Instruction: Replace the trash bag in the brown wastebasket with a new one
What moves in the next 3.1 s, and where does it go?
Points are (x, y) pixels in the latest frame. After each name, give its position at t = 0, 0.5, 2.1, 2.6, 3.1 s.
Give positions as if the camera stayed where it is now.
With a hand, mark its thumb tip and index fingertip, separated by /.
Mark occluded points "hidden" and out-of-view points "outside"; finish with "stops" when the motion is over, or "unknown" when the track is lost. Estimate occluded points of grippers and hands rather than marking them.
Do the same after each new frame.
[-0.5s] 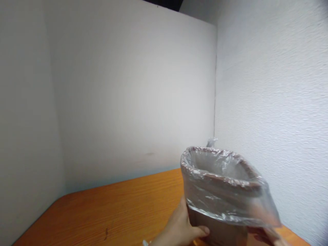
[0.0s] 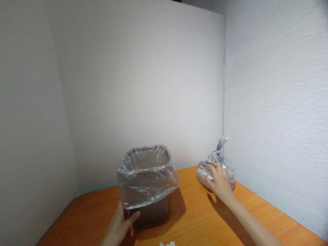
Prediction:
brown wastebasket: (147, 190) (144, 185) (155, 175) stops
empty translucent trash bag: (147, 178) (145, 177) (150, 159) (148, 164) (148, 160)
translucent bag filled with trash: (216, 171) (211, 174) (187, 166) stops
left hand: (139, 209)/(132, 198) (131, 208)/(121, 193) (123, 155)/(123, 157) unknown
right hand: (206, 175)/(204, 166) (210, 157)/(210, 158) (169, 139)/(169, 140) (158, 149)/(162, 153) (156, 134)/(157, 136)

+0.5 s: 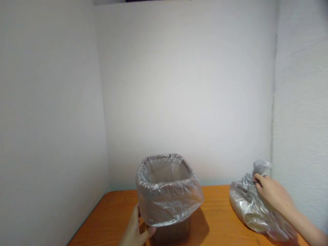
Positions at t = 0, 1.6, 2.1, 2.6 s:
brown wastebasket: (168, 204) (187, 206) stops
empty translucent trash bag: (169, 191) (177, 174) (172, 176) (172, 171)
translucent bag filled with trash: (256, 206) (233, 206) stops
left hand: (155, 226)/(144, 202) (148, 166)/(148, 168) unknown
right hand: (256, 182)/(254, 182) (198, 153)/(198, 154) (183, 161)/(188, 165) (181, 143)/(182, 145)

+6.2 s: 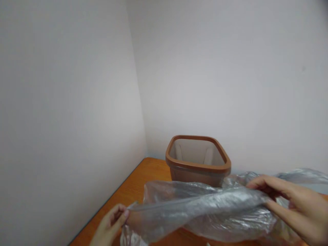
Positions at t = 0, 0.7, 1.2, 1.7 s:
empty translucent trash bag: (200, 212) (169, 197) (190, 187) (170, 190)
left hand: (132, 211)/(130, 219) (208, 210)/(207, 187) (198, 193)/(198, 196) (213, 213)/(211, 196)
right hand: (258, 195)/(249, 192) (219, 198)/(208, 183) (218, 186)/(213, 187) unknown

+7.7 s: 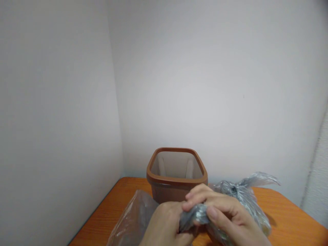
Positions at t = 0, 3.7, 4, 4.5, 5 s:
empty translucent trash bag: (159, 220) (241, 205) (111, 156) hidden hidden
translucent bag filled with trash: (241, 200) (241, 200) (241, 200) (241, 200) (231, 212)
right hand: (204, 210)/(193, 222) (242, 194)/(227, 198) (264, 180)/(255, 164) (311, 179)/(308, 180) (231, 185)/(232, 176)

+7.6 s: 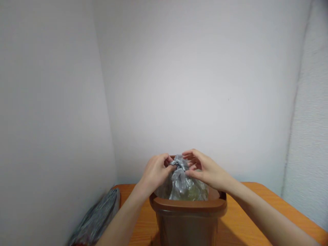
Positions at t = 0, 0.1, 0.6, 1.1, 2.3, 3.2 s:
left hand: (177, 166)/(175, 167) (177, 167)/(174, 168) (169, 172)/(167, 168) (169, 163)/(167, 166) (164, 160)/(162, 160) (150, 160)/(150, 162)
right hand: (185, 171)/(181, 159) (188, 173)/(185, 166) (203, 161)/(207, 165) (196, 166)/(200, 170) (207, 168)/(210, 170) (206, 164)/(209, 169)

